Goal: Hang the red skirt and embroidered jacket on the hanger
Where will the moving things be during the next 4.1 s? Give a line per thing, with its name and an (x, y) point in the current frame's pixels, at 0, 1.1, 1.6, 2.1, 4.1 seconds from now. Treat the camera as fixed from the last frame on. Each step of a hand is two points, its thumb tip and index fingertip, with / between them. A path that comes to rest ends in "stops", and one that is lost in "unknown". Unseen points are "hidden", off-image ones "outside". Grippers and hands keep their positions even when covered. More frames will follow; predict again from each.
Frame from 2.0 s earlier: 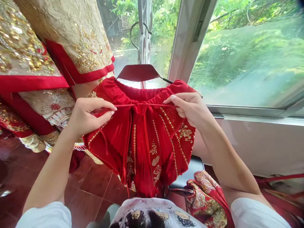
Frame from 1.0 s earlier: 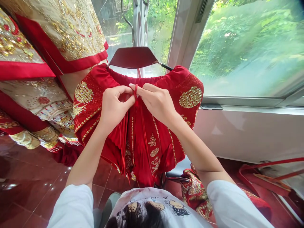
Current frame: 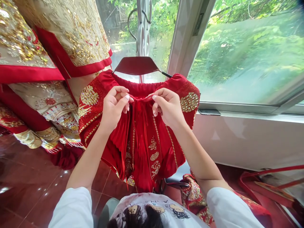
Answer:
red skirt with gold embroidery: (141, 133) (141, 134) (140, 134) (148, 134) (146, 129)
left hand: (130, 96)/(127, 94) (128, 99)/(122, 100) (108, 91)/(109, 71) (106, 90)/(110, 90) (111, 68)/(112, 74)
right hand: (151, 96)/(154, 99) (159, 98)/(166, 103) (179, 89)/(178, 78) unknown

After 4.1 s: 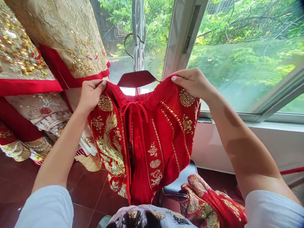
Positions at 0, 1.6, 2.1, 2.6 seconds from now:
red skirt with gold embroidery: (143, 138) (153, 145) stops
red jacket with gold phoenix embroidery: (209, 204) (223, 205) (274, 213) (218, 187)
left hand: (109, 81)/(111, 86) (212, 191)/(206, 185) (202, 184)/(198, 185) (204, 170)/(192, 162)
right hand: (170, 79)/(171, 86) (240, 215)/(233, 198) outside (221, 204)/(223, 171)

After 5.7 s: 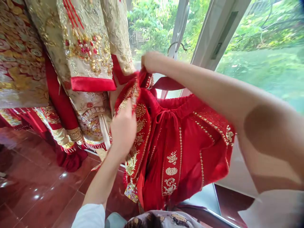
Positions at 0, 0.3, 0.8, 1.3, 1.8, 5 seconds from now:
red jacket with gold phoenix embroidery: (133, 136) (139, 128) (149, 139) (148, 136) (145, 138) (148, 133)
left hand: (132, 113)/(132, 101) (158, 135)/(159, 123) (160, 93)/(153, 90) (158, 96)/(157, 94) (169, 90)/(170, 73) unknown

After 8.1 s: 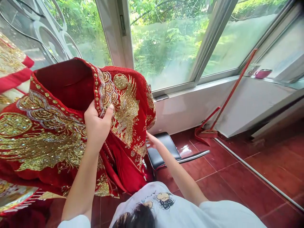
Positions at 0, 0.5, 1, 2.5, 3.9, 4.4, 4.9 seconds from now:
red jacket with gold phoenix embroidery: (93, 124) (100, 125) (85, 138) (88, 152) (106, 134) (86, 145) (104, 134)
left hand: (111, 103)/(110, 98) (109, 106)/(109, 100) (42, 137)/(42, 122) (60, 166)/(12, 162) (110, 144)/(114, 150) (86, 142)/(79, 151) (36, 107)/(25, 101)
right hand: (143, 131)/(143, 138) (144, 137)/(144, 142) (157, 145)/(158, 143) (93, 120)/(90, 118) unknown

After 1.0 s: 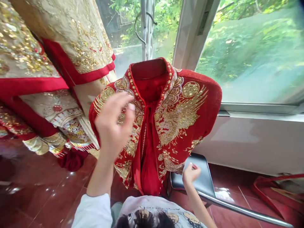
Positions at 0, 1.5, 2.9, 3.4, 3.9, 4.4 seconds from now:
red jacket with gold phoenix embroidery: (154, 120) (144, 133) (156, 125) (140, 127) (153, 124) (152, 119)
left hand: (130, 108)/(131, 97) (126, 133)/(107, 117) (160, 135)/(157, 142) (142, 124)/(133, 129) (121, 86)/(114, 80) (139, 137)/(135, 137)
right hand: (194, 161)/(196, 159) (152, 109)/(149, 106) unknown

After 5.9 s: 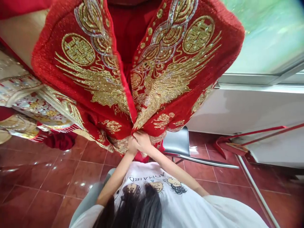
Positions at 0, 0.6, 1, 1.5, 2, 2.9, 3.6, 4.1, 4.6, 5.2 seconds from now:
red jacket with gold phoenix embroidery: (135, 82) (136, 85) (137, 85) (137, 88) (138, 85) (139, 86) (140, 88) (142, 87) (144, 85) (146, 87)
left hand: (139, 131)/(138, 128) (122, 145)/(123, 149) (124, 147)/(125, 150) (127, 148)/(127, 148) (136, 147)/(134, 149) (141, 145)/(137, 143) (139, 146)/(134, 141) (139, 145)/(136, 143) (138, 147)/(136, 145) (142, 146)/(140, 146)
right hand: (133, 139)/(133, 142) (159, 138)/(162, 138) (155, 144)/(154, 140) (150, 148)/(151, 140) (147, 147)/(148, 138) (146, 145)/(146, 140) (143, 146)/(143, 144) (143, 144)/(143, 140) (140, 146)/(142, 150) (141, 146)/(142, 149)

